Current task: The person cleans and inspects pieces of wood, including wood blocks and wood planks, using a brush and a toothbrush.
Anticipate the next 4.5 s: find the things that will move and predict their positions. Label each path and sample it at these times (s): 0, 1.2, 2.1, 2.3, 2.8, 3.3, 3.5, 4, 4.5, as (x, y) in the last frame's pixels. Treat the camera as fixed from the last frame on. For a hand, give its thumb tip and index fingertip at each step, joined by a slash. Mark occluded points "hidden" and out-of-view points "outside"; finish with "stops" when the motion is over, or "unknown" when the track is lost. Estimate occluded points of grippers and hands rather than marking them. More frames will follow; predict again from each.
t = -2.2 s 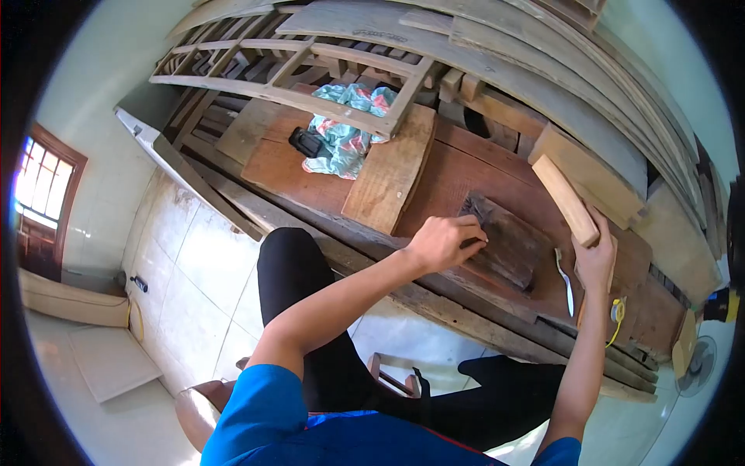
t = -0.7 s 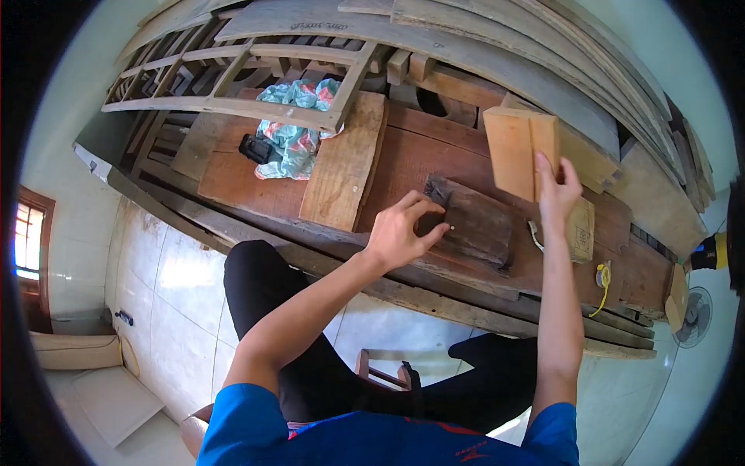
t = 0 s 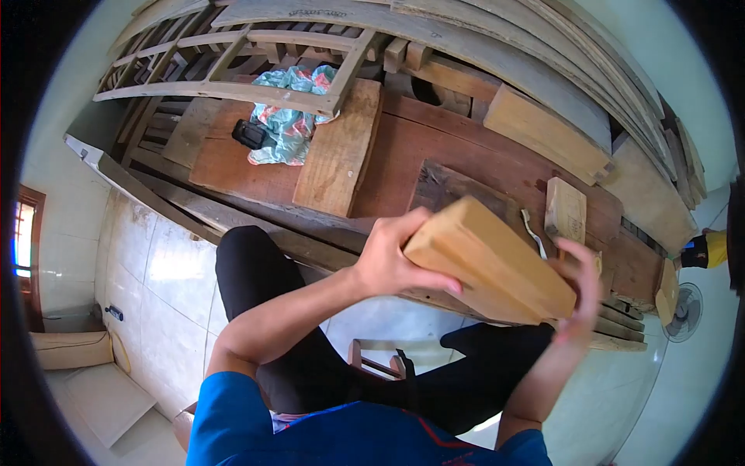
light wooden block with a stepped edge: (489, 263) (506, 215) (506, 218) (508, 222) (521, 228) (519, 221) (520, 214) (524, 214) (519, 211)
left hand: (455, 286)/(448, 234) (440, 226)/(450, 206) (442, 211)/(442, 204) (440, 210)/(440, 201) (435, 208)/(440, 199) (366, 160)/(367, 147) (318, 399)/(306, 329) (453, 403)/(476, 376) (425, 243)/(420, 231)
right hand: (547, 341)/(556, 246) (500, 257)/(508, 230) (501, 262)/(520, 233) (502, 262)/(515, 238) (514, 269)/(530, 233) (516, 261)/(533, 227) (516, 257)/(532, 225) (520, 257)/(530, 229) (512, 253)/(519, 234)

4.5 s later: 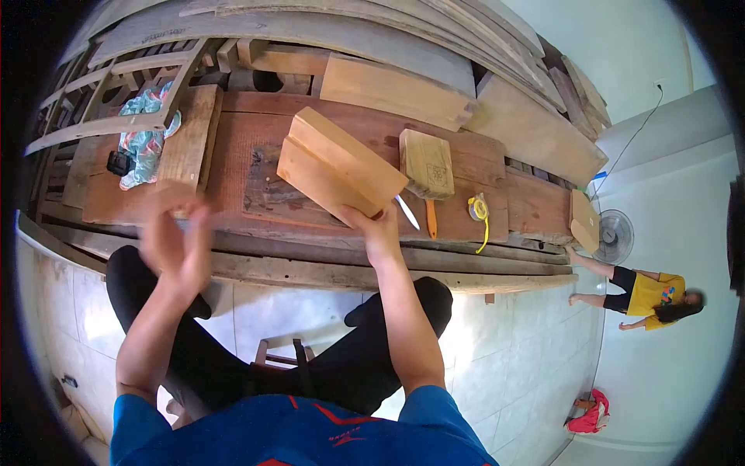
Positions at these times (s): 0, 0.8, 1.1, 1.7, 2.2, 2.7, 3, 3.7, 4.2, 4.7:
light wooden block with a stepped edge: (340, 167) (338, 172) (330, 172) (323, 174) (322, 174) (324, 173) (318, 175) stops
left hand: (196, 213)/(188, 203) (267, 188)/(268, 176) stops
right hand: (340, 210)/(350, 189) (341, 214)/(350, 187) (330, 216)/(340, 190) (324, 217)/(332, 197) (322, 216)/(331, 195) (323, 218)/(333, 200) (318, 221)/(326, 202) stops

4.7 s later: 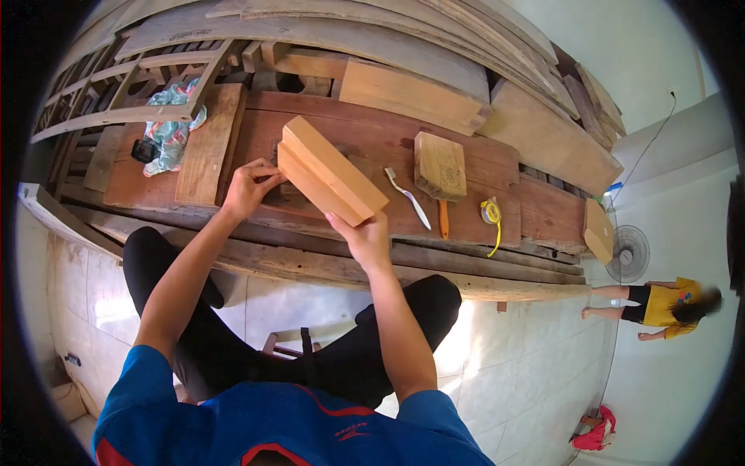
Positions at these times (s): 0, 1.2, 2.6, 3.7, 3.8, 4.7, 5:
right hand: (331, 213)/(341, 196) (325, 218)/(333, 203) (318, 218)/(327, 205) (333, 213)/(342, 199) (330, 216)/(339, 200) (323, 217)/(331, 202) (322, 221)/(329, 204)

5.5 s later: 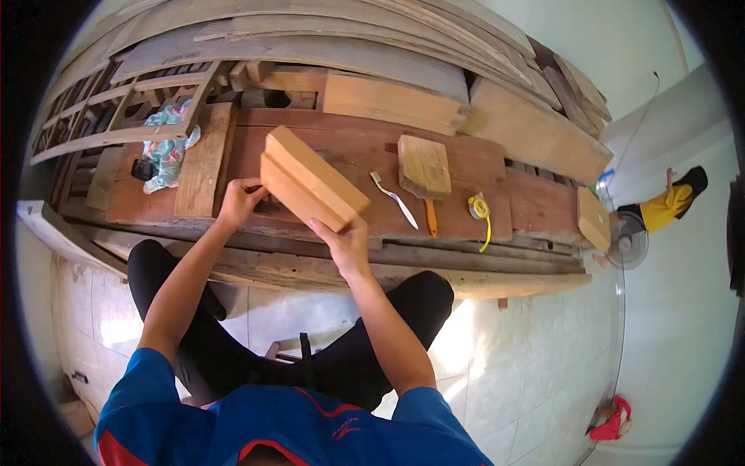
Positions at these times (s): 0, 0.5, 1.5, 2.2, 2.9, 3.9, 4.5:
light wooden block with a stepped edge: (313, 179) (314, 181) (379, 169) (410, 166) (349, 165) (311, 186) (318, 192)
right hand: (312, 220)/(319, 206) (311, 221)/(318, 207) (368, 194)/(381, 185) (401, 196)/(416, 187) (330, 203)/(357, 183) (303, 218)/(314, 205) (306, 221)/(315, 208)

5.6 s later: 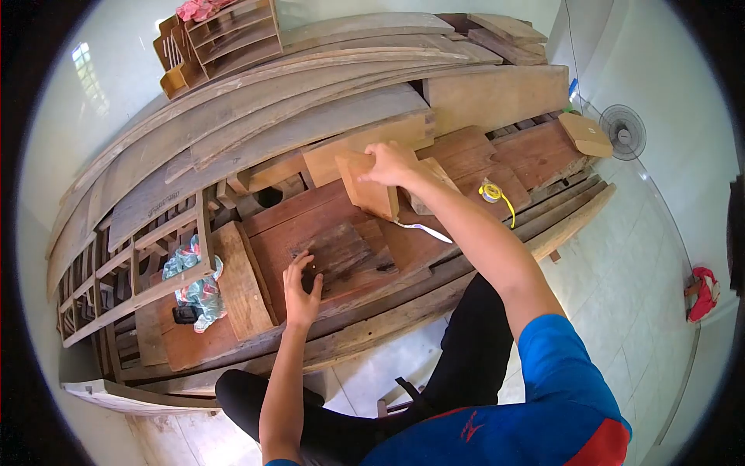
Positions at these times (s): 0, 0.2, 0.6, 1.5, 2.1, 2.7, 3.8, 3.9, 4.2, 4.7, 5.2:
light wooden block with a stepped edge: (368, 184) (368, 179) (381, 175) stops
white and purple toothbrush: (424, 228) (424, 228) (424, 228) (424, 228) (424, 228) (424, 228) (424, 228) (424, 228) (413, 226) (403, 214) (348, 260)
left hand: (320, 276)/(314, 261) (320, 277)/(313, 264) (319, 278)/(295, 250) (320, 280)/(292, 250) (315, 281)/(305, 264) (319, 286)/(317, 270) (338, 296)/(334, 282) (323, 289)/(322, 276) (292, 283)/(289, 275) stops
right hand: (362, 177)/(370, 152) (361, 155)/(371, 137) (386, 157)/(390, 146) (315, 274)/(327, 271) (356, 246)/(354, 246) (376, 240)/(368, 236) (341, 289)/(343, 275) (356, 263)/(361, 254) (421, 227)/(429, 218) (414, 220)/(421, 220) (361, 268)/(376, 273)

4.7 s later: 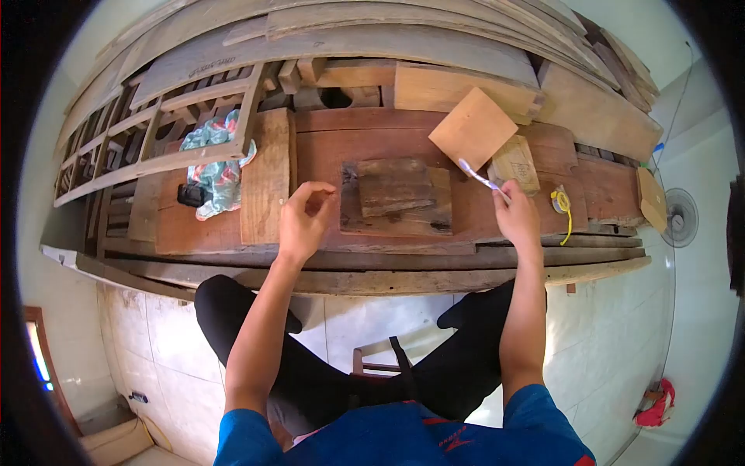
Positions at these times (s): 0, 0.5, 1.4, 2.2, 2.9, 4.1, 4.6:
white and purple toothbrush: (484, 181) (407, 202) (445, 171) (453, 179) (430, 188) (396, 207) (394, 211)
left hand: (333, 199)/(330, 192) (336, 202)/(332, 197) (344, 204)/(340, 199) (361, 199)/(359, 193) (362, 200)/(365, 197) (363, 200)/(348, 176) (362, 199)/(349, 177)
right hand: (493, 193)/(499, 196) (421, 217)/(432, 229) (451, 203)/(452, 222) (460, 197)/(457, 215) (445, 206)/(446, 219) (420, 218)/(421, 221) (419, 222)/(421, 222)

